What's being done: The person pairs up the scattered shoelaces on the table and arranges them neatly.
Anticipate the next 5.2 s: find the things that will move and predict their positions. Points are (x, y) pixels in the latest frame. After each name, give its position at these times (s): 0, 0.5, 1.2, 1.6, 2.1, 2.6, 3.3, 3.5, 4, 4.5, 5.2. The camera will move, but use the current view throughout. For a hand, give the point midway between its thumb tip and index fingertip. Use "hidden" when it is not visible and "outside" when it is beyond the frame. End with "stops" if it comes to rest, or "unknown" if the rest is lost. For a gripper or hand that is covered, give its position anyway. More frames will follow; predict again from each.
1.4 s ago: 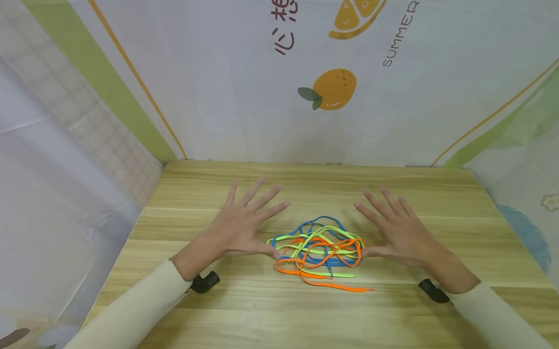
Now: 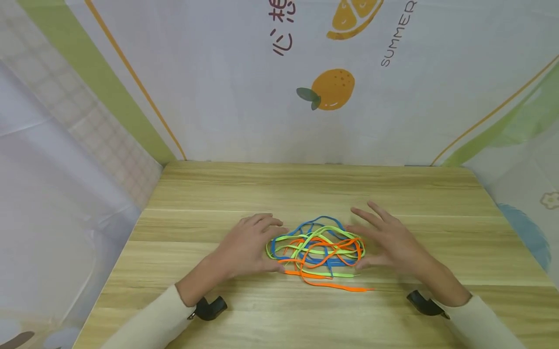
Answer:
orange shoelace: (321, 243) (321, 243) (316, 242) (314, 242) (312, 240) (314, 225) (316, 205) (316, 198) (314, 184) (314, 189) (311, 185)
left hand: (283, 251) (283, 265) (283, 263) (282, 259) (280, 245) (281, 230) (288, 210) (288, 206) (280, 196) (267, 186) (247, 179)
right hand: (345, 249) (327, 265) (327, 255) (329, 252) (335, 241) (338, 228) (336, 211) (337, 207) (342, 202) (355, 204) (367, 202)

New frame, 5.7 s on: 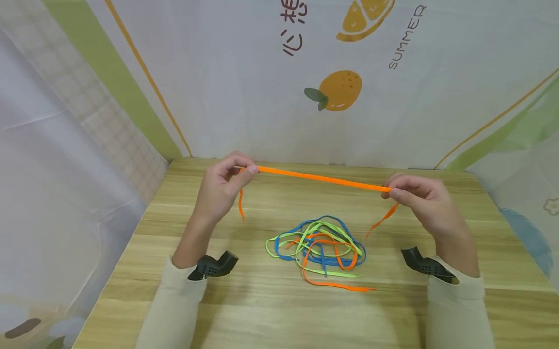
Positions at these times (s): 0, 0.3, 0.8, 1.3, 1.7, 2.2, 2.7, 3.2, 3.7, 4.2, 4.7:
orange shoelace: (321, 178) (323, 177) (325, 176) (328, 176) (331, 177) (336, 177) stops
left hand: (251, 172) (246, 170) (237, 167) (235, 167) (231, 168) (226, 167) (220, 167) (218, 165) (215, 164) stops
right hand: (387, 195) (395, 192) (403, 190) (412, 192) (426, 192) (445, 188) (455, 187) (460, 186) unknown

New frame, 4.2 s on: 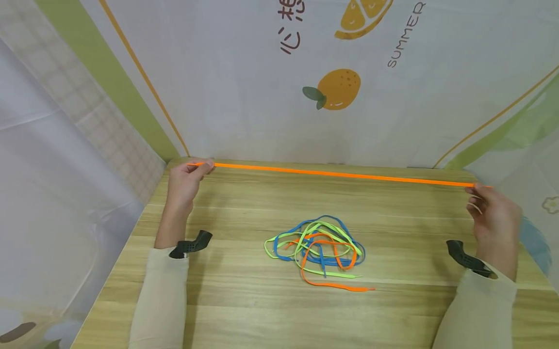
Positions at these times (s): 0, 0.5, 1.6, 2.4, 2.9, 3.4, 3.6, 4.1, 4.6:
orange shoelace: (339, 174) (338, 176) (338, 173) (331, 167) (324, 174) (322, 178) stops
left hand: (210, 165) (211, 168) (214, 166) (221, 164) (221, 171) (224, 174) (223, 175) (223, 171) (217, 168)
right hand: (474, 185) (473, 183) (460, 179) (431, 174) (419, 178) (412, 179) (409, 181) (410, 183) (417, 182)

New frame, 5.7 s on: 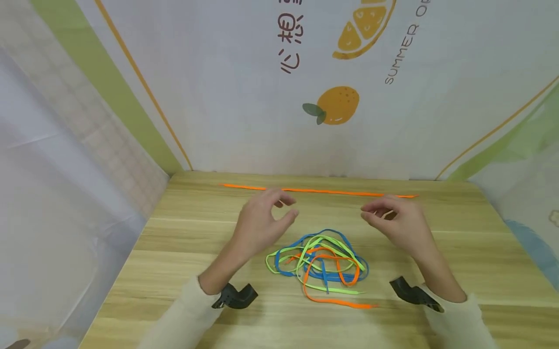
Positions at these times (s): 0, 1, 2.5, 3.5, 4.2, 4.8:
orange shoelace: (320, 257) (329, 257) (330, 248) (329, 234) (320, 223) (310, 214)
left hand: (291, 208) (318, 255) (320, 253) (316, 238) (296, 219) (273, 204)
right hand: (359, 214) (339, 264) (330, 254) (334, 246) (339, 242) (343, 241)

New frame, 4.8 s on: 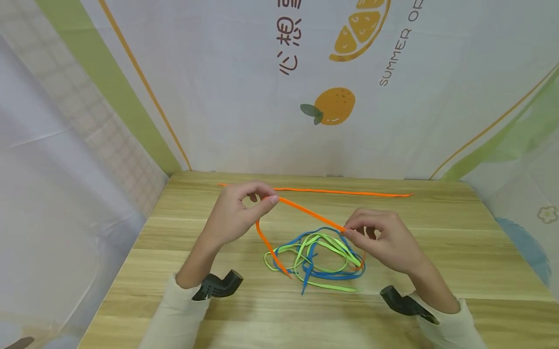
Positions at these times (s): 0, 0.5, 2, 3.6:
orange shoelace: (307, 212) (303, 205) (301, 192) (322, 195)
left hand: (273, 201) (258, 191) (237, 181) (250, 192)
right hand: (340, 237) (346, 234) (381, 214) (427, 201)

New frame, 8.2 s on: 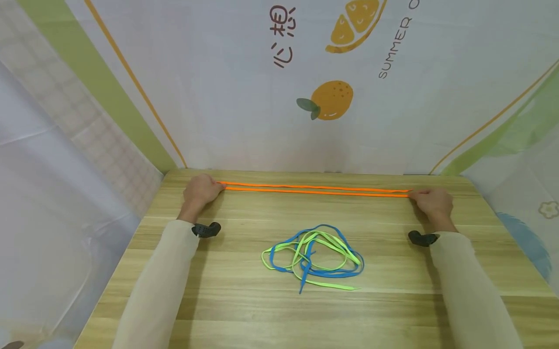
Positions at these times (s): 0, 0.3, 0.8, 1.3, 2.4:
left hand: (217, 191) (218, 190) (211, 191) (205, 183) (289, 233)
right hand: (410, 195) (408, 194) (410, 194) (410, 192) (329, 225)

